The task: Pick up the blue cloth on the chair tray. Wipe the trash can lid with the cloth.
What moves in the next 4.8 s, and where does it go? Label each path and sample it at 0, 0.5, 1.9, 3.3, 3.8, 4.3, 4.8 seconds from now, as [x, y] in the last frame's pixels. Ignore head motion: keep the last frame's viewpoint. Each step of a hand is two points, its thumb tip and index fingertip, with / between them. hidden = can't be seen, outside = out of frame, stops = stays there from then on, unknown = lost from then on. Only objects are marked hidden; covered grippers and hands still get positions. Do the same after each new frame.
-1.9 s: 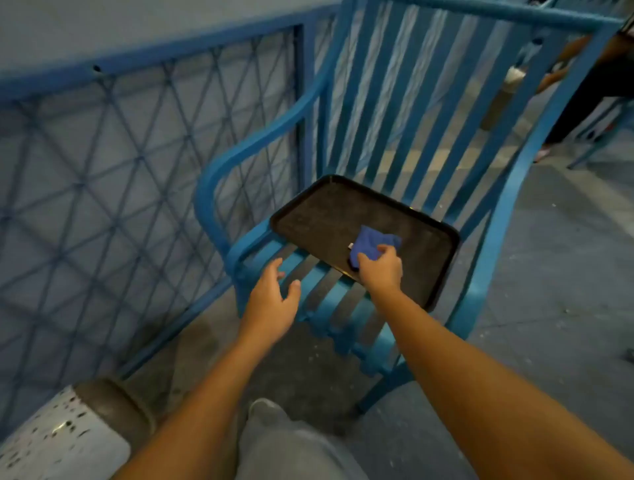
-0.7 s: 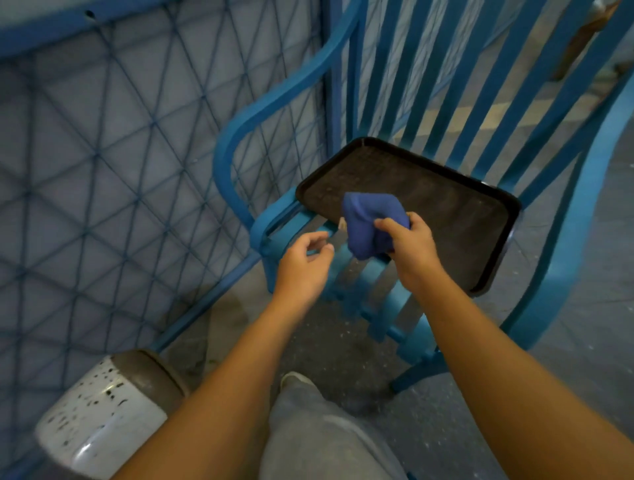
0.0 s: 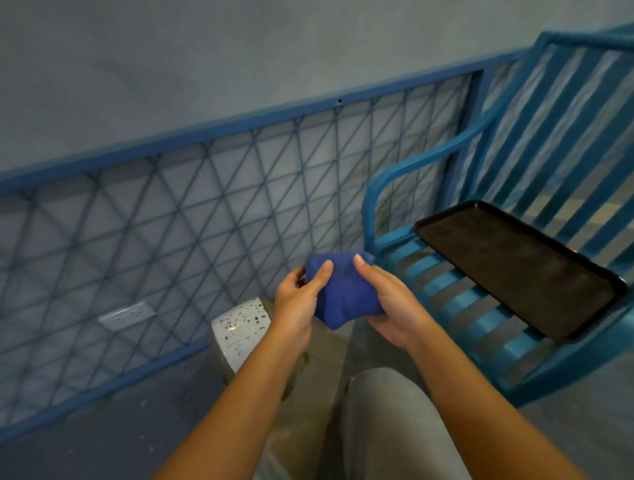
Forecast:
blue cloth: [342, 288] [216, 329] [269, 303] [264, 304] [279, 317] [263, 312] [266, 318]
left hand: [331, 264]/[327, 265] [198, 289]/[206, 279] [251, 327]/[235, 302] [256, 332]/[237, 305] [256, 330]/[237, 304] [255, 332]/[237, 305] [249, 327]/[238, 305]
right hand: [354, 258]/[334, 263] [210, 284]/[188, 304] [262, 302]/[265, 288] [255, 297]/[252, 286] [273, 308]/[278, 295] [263, 316]/[259, 301] [270, 326]/[263, 311]

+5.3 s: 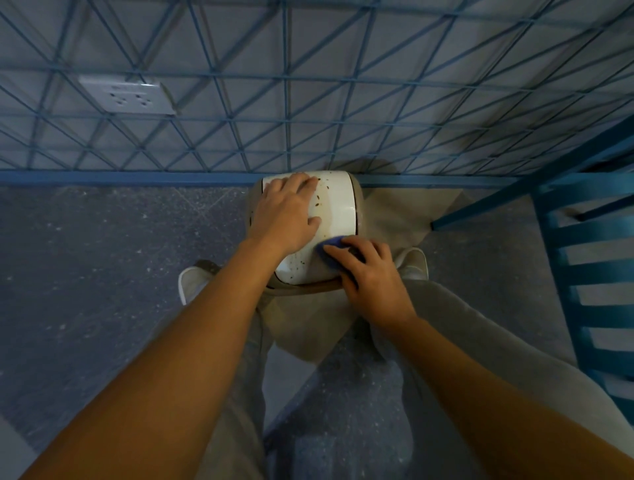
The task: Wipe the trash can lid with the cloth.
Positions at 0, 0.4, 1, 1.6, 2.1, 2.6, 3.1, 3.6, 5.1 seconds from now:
blue cloth: [338, 252] [328, 260] [335, 263] [349, 205] [337, 196] [317, 193] [308, 192] [304, 195] [303, 207]
left hand: [321, 214]/[315, 170] [321, 214]/[314, 169] [323, 214]/[317, 168] [364, 182]/[346, 192] [318, 167]/[345, 175] [319, 156]/[339, 166] [323, 183]/[310, 146] [313, 188]/[303, 154] [306, 200]/[296, 170]
right hand: [345, 269]/[330, 246] [335, 277]/[321, 254] [336, 276]/[332, 246] [364, 193]/[359, 183] [355, 183]/[345, 187] [335, 184]/[354, 163] [339, 228]/[341, 176] stops

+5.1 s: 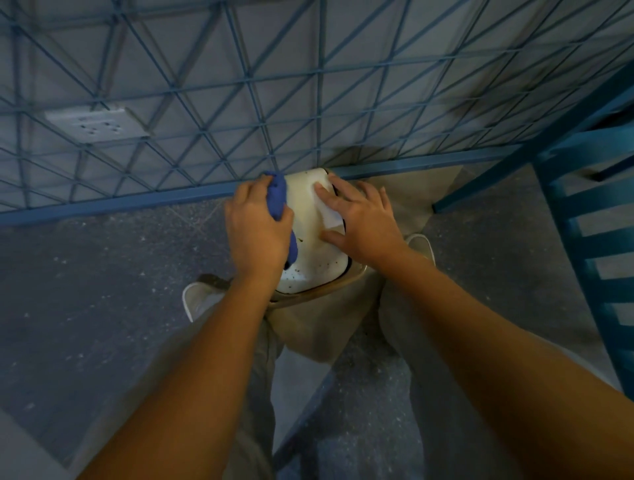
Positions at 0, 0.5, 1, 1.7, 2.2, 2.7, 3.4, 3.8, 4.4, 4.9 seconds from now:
blue cloth: [280, 215] [288, 227] [290, 239] [276, 255] [280, 264] [310, 274] [347, 261] [353, 248] [298, 262] [287, 260]
left hand: [282, 206]/[268, 177] [297, 236]/[282, 207] [301, 253]/[285, 226] [288, 266]/[270, 244] [290, 273]/[275, 256] [319, 277]/[303, 259] [304, 227]/[326, 228] [294, 202]/[294, 182] [295, 223]/[294, 176] [293, 220]/[294, 174]
right hand: [320, 231]/[317, 178] [321, 231]/[318, 179] [322, 230]/[318, 178] [320, 231]/[318, 178] [320, 230]/[318, 177] [318, 231]/[318, 178] [308, 266]/[308, 246] [342, 262]/[350, 230] [305, 272]/[292, 241] [290, 272]/[281, 239]

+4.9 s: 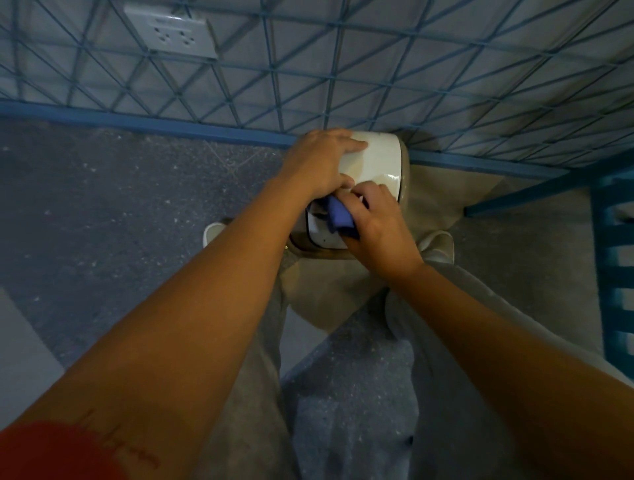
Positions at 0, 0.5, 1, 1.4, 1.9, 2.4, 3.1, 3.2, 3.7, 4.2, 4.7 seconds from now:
blue cloth: [338, 215] [323, 242] [318, 228] [349, 228] [370, 227] [386, 225] [372, 238] [383, 226] [390, 156] [343, 144] [253, 166]
left hand: [353, 177]/[365, 133] [353, 179]/[364, 133] [352, 179]/[364, 134] [353, 180]/[362, 135] [354, 180]/[364, 134] [353, 181]/[363, 136] [352, 181]/[363, 136] [352, 180]/[362, 136] [373, 110]/[381, 133] [351, 82]/[371, 129] [255, 119]/[253, 132]
right hand: [338, 227]/[337, 193] [336, 249]/[324, 224] [329, 236]/[322, 207] [357, 240]/[353, 206] [374, 237]/[376, 210] [390, 237]/[393, 211] [367, 243]/[375, 230] [373, 222]/[384, 208] [413, 142]/[381, 139] [352, 130]/[360, 131] [331, 182]/[342, 140]

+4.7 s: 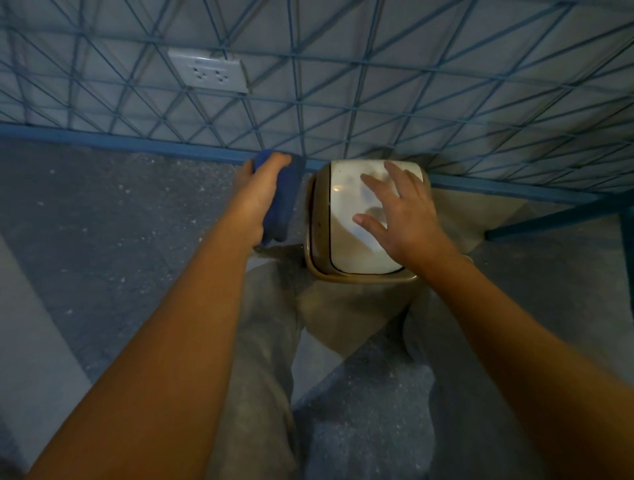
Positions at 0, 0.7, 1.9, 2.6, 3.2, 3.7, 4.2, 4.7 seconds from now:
blue cloth: [280, 195] [307, 232] [322, 192] [337, 176] [369, 169] [415, 139] [363, 138] [386, 136]
left hand: [285, 152]/[280, 162] [311, 206]/[299, 198] [333, 182]/[324, 173] [352, 166]/[348, 153] [360, 143]/[378, 142] [362, 213]/[341, 156] stops
right hand: [356, 212]/[366, 171] [351, 226]/[345, 180] [351, 230]/[345, 184] [356, 242]/[349, 199] [361, 146]/[379, 131] [410, 147]/[421, 146] [358, 141]/[366, 156] [383, 142]/[385, 126]

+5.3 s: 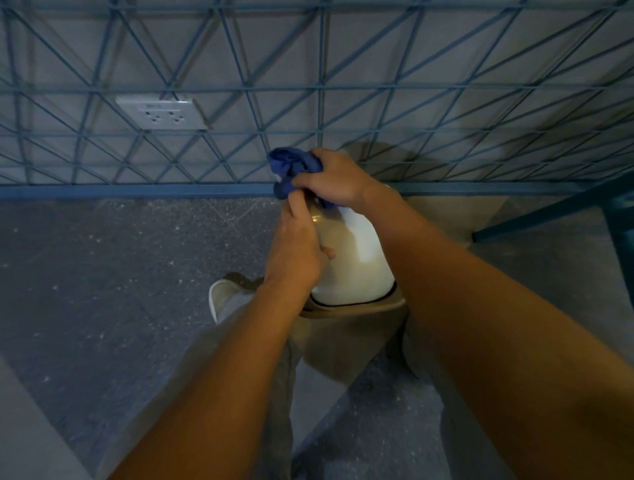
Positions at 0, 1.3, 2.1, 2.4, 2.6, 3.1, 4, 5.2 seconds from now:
blue cloth: [295, 170] [437, 273] [414, 246] [417, 285] [417, 268] [405, 205] [422, 282] [424, 306]
left hand: [336, 248]/[309, 195] [405, 265]/[402, 188] stops
right hand: [294, 178]/[301, 171] [426, 255]/[427, 243] [413, 240]/[409, 234] [405, 277]/[404, 267] [407, 268]/[408, 257] [407, 203]/[408, 203] [416, 249]/[406, 258] [412, 282]/[408, 282]

